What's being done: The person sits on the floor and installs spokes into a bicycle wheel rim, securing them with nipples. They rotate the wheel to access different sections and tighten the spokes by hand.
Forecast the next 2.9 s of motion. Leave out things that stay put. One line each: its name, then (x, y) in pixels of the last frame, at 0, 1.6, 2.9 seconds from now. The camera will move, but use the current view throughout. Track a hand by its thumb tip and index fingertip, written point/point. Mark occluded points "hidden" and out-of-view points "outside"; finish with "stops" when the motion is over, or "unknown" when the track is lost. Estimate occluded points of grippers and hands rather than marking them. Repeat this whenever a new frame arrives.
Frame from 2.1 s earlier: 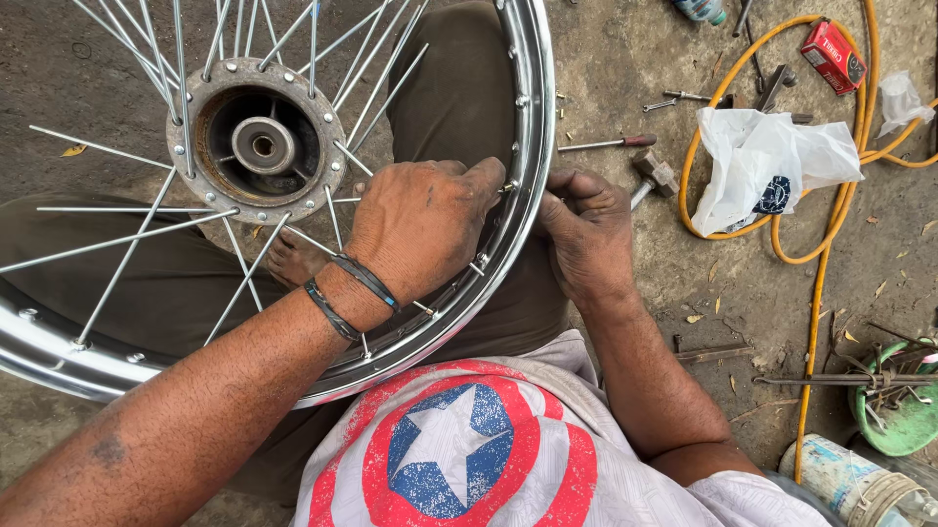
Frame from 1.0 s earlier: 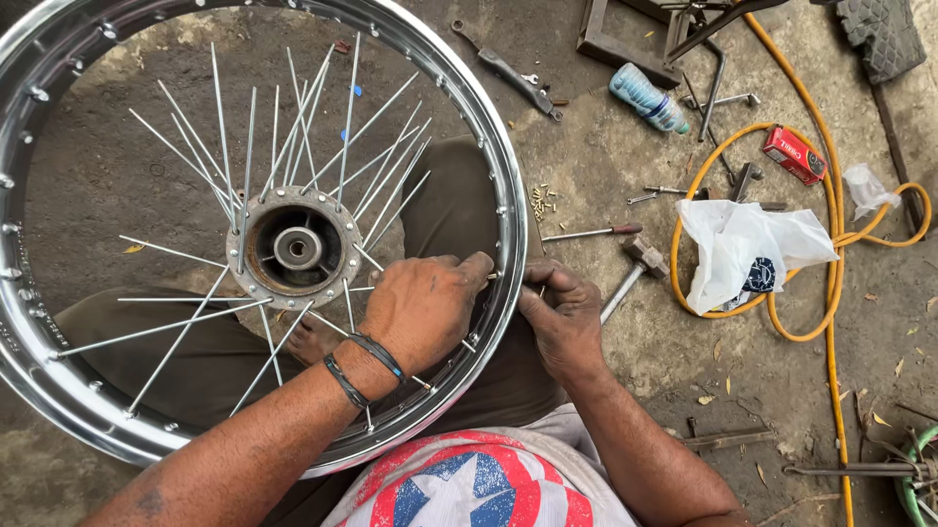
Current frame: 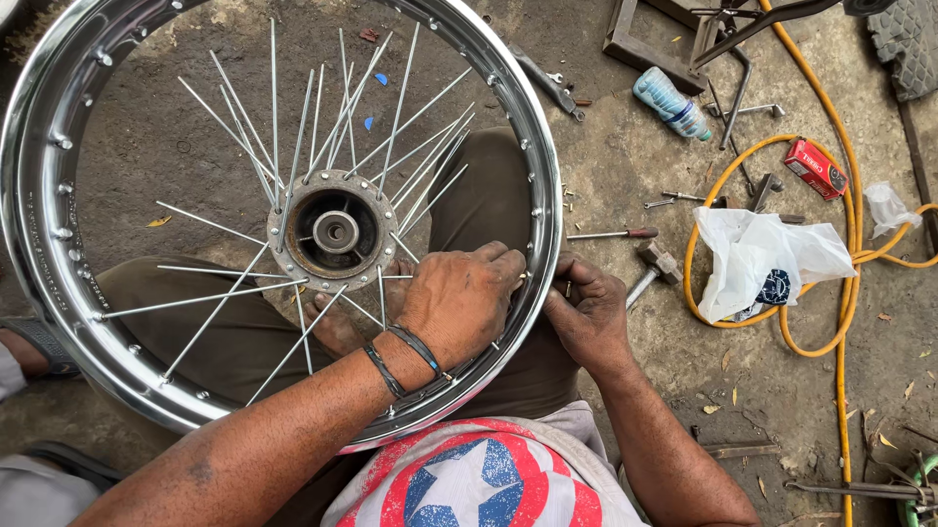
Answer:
chrome spoked wheel with hub: (296, 220) (315, 217) (317, 223)
left hand: (512, 286)/(505, 279) (488, 248)/(465, 239) unknown
right hand: (535, 290)/(536, 278) (511, 274)/(512, 280) (518, 267)/(517, 278)

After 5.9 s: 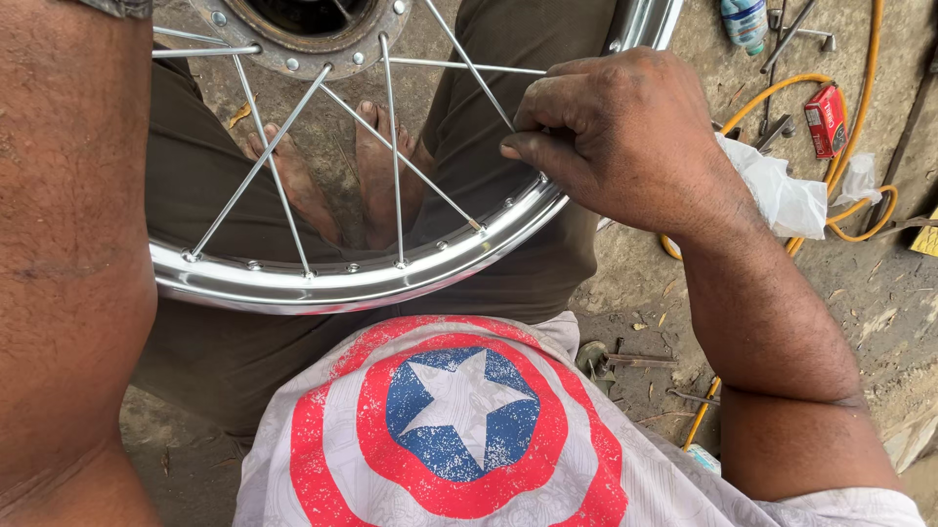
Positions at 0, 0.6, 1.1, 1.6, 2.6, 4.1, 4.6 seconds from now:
chrome spoked wheel with hub: (330, 51) (335, 56) (315, 22) (318, 7) (305, 26) (305, 28) (303, 20)
right hand: (513, 155)/(539, 135) (515, 159)/(546, 141) (544, 148)/(559, 102) (528, 180)/(565, 160) (564, 209)/(569, 190) (551, 208)/(549, 198) (546, 203)/(557, 190)

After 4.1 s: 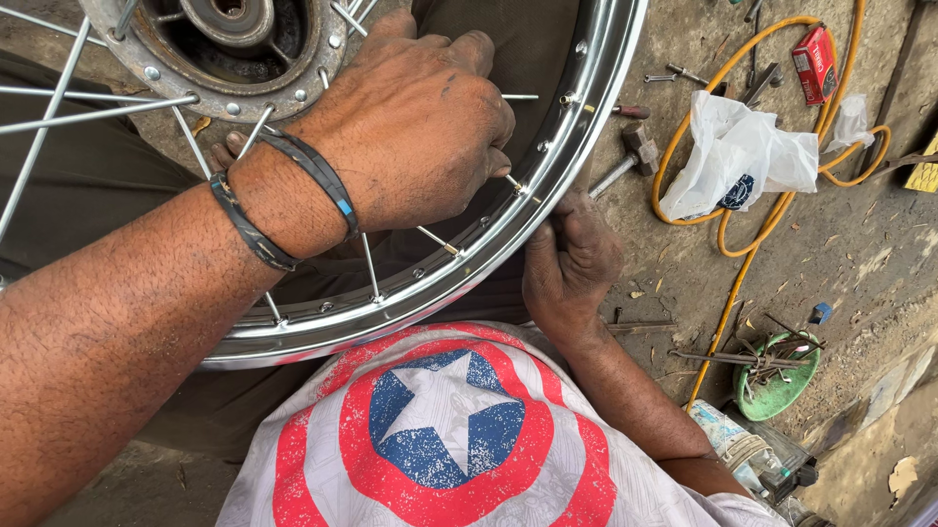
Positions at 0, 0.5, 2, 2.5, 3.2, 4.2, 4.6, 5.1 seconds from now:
chrome spoked wheel with hub: (242, 51) (237, 44) (226, 41) (217, 26) (213, 12) (299, 36) (248, 45) (248, 46)
left hand: (500, 171)/(477, 159) (512, 185)/(470, 147) (505, 177)/(459, 140) (508, 177)/(469, 135) (520, 107)/(491, 119) (517, 135)/(524, 121) (528, 150)/(504, 149) (520, 159)/(496, 156)
right hand: (530, 210)/(528, 200) (524, 206)/(535, 191) (526, 208)/(533, 198) (527, 208)/(526, 196) (568, 116)/(576, 119) (560, 132)/(575, 143) (558, 161)/(573, 145) (553, 160)/(567, 152)

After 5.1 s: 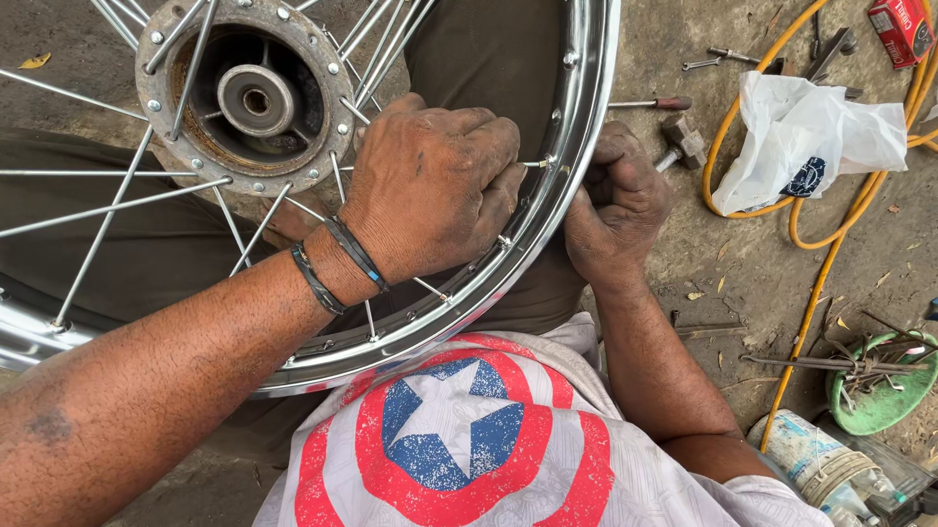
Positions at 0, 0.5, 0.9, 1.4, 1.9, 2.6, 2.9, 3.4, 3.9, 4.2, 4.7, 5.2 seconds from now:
chrome spoked wheel with hub: (256, 102) (252, 99) (251, 77) (236, 74) (234, 71) (253, 103) stops
left hand: (514, 175)/(489, 175) (531, 193)/(528, 162) (519, 178)/(515, 172) (505, 190)/(500, 172) (502, 190)/(496, 173) (493, 196)/(499, 171) stops

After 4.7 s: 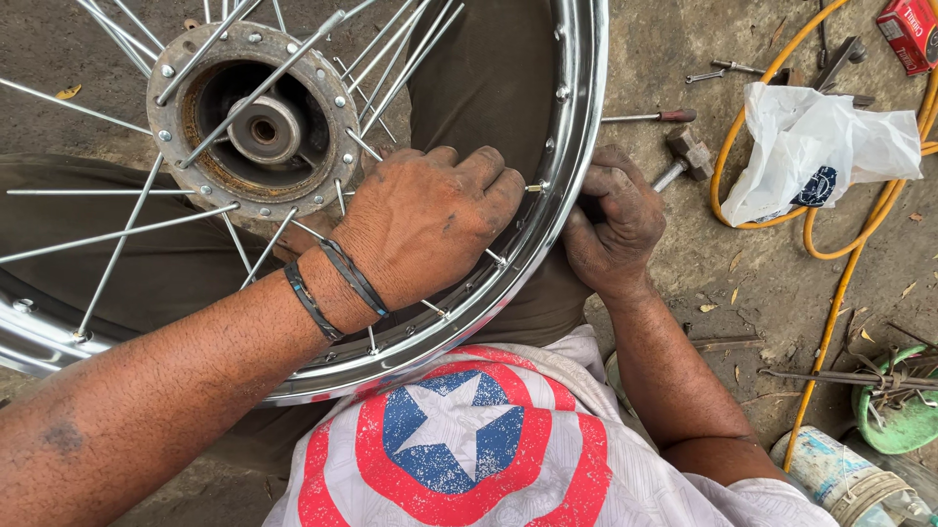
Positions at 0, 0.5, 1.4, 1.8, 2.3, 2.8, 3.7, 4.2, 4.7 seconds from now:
chrome spoked wheel with hub: (262, 132) (263, 130) (259, 94) (275, 112) (267, 113) (289, 107) outside outside outside
left hand: (491, 212)/(497, 186) (491, 212)/(500, 185) (517, 208)/(522, 177) (529, 198)/(511, 198) (524, 198)/(520, 187) (354, 416)/(361, 348) unknown
right hand: (551, 188)/(560, 185) (550, 187)/(562, 180) (563, 184)/(557, 179) (560, 185)/(556, 175) (597, 166)/(587, 162) (501, 345)/(514, 243) outside outside (473, 5)/(477, 16)

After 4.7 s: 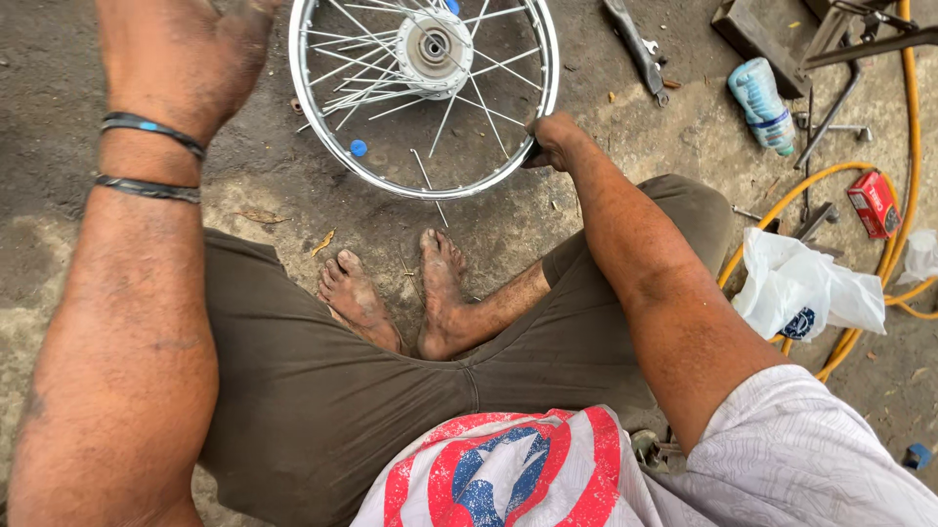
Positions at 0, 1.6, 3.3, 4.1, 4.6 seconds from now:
large dark wrench: (636, 47) (636, 47) hidden (616, 38) (634, 42)
right hand: (531, 122)/(530, 129) (785, 183)/(790, 179) unknown

